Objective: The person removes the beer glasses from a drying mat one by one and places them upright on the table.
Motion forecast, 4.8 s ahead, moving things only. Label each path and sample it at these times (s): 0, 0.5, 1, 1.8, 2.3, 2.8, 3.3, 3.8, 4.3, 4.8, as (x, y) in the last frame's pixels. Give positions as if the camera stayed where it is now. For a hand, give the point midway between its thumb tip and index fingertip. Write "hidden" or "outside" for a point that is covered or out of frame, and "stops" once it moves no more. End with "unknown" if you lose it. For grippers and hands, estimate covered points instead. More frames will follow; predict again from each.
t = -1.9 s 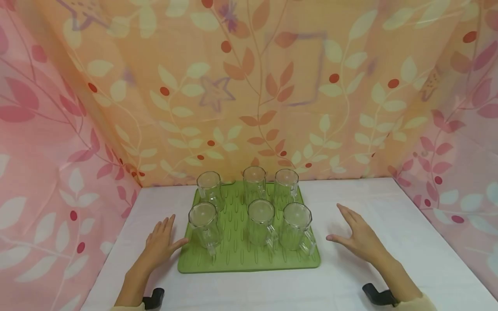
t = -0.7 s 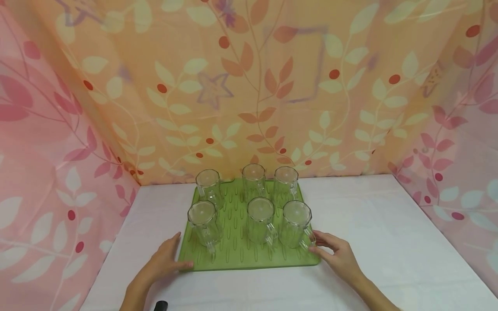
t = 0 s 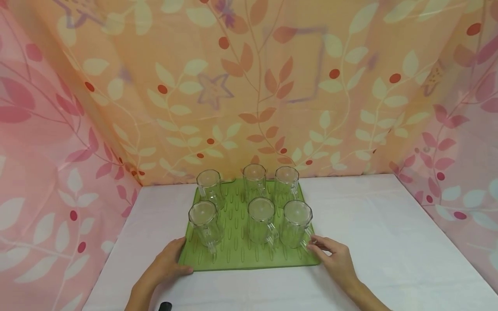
clear glass beer mug: (296, 225) (296, 224) (297, 223) (300, 214) (300, 190) (294, 183) (294, 180) (294, 177) (290, 177) (288, 178)
right hand: (310, 246) (311, 243) (315, 238) (323, 226) (322, 202) (319, 194) (317, 190) (317, 188) (311, 189) (306, 192)

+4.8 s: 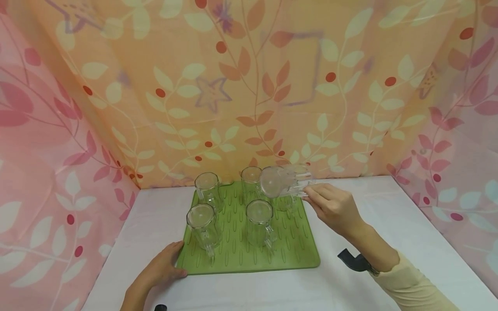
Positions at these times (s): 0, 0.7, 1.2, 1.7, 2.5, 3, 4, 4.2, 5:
clear glass beer mug: (285, 181) (280, 183) (276, 184) (273, 185) (270, 185) (269, 186) (268, 185) (268, 185) (266, 181)
left hand: (182, 261) (177, 227) (195, 186) (224, 171) (258, 172) (261, 186) (265, 185) (263, 184) (257, 181)
right hand: (303, 195) (299, 198) (295, 199) (291, 199) (286, 203) (284, 204) (282, 203) (280, 205) (288, 192)

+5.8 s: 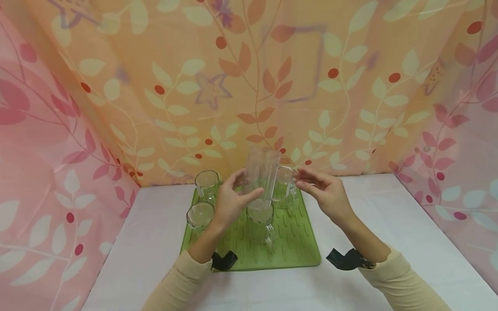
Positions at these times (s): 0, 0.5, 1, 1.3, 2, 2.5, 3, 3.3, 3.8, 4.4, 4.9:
clear glass beer mug: (261, 177) (261, 179) (262, 182) (262, 183) (263, 184) (265, 183) (267, 180) (271, 178) (276, 175) (284, 169) (292, 164)
left hand: (254, 179) (255, 185) (256, 190) (257, 192) (257, 193) (260, 192) (260, 191) (261, 192) (260, 194) (251, 198) (224, 201)
right hand: (297, 179) (294, 181) (291, 185) (290, 187) (292, 186) (294, 184) (297, 181) (301, 180) (305, 177) (311, 172) (320, 167)

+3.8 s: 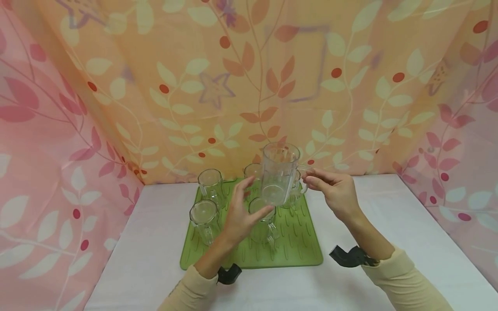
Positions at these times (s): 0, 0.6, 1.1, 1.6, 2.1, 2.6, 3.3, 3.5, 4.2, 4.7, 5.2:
clear glass beer mug: (279, 174) (286, 168) (295, 163) (309, 157) (322, 154) (326, 159) (326, 167) (325, 172) (322, 173) stops
left hand: (262, 193) (253, 196) (226, 199) (199, 204) (178, 215) (179, 235) (187, 250) (188, 253) stops
right hand: (307, 176) (313, 171) (322, 167) (334, 163) (345, 161) (347, 167) (345, 174) (344, 178) (337, 179) (333, 181) (332, 183)

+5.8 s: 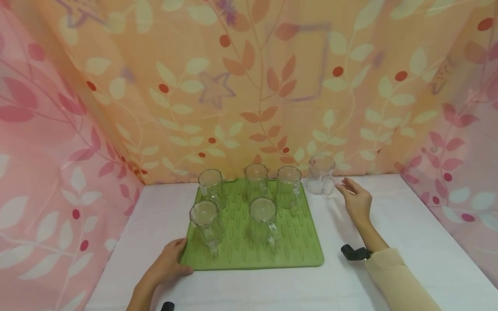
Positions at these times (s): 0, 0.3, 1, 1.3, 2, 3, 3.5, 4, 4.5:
clear glass beer mug: (263, 220) (263, 220) (263, 220) (263, 220) (263, 220) (267, 219) (266, 221) (268, 220) (274, 213)
right hand: (341, 182) (337, 192) (308, 220) (293, 229) (273, 240) (279, 234) (279, 238) (285, 229) (293, 221)

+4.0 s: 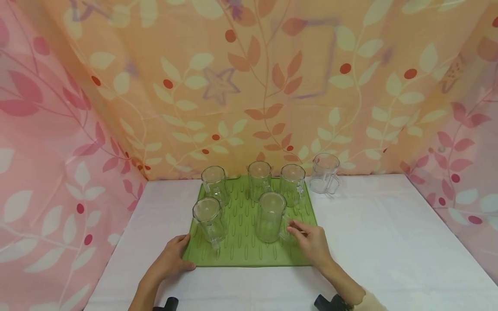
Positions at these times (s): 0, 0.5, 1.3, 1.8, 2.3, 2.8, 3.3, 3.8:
clear glass beer mug: (271, 218) (277, 211) (287, 192) (290, 189) (291, 188) (289, 185) (288, 181) (284, 183)
right hand: (288, 227) (296, 220) (308, 203) (311, 200) (311, 199) (311, 197) (311, 197) (306, 200)

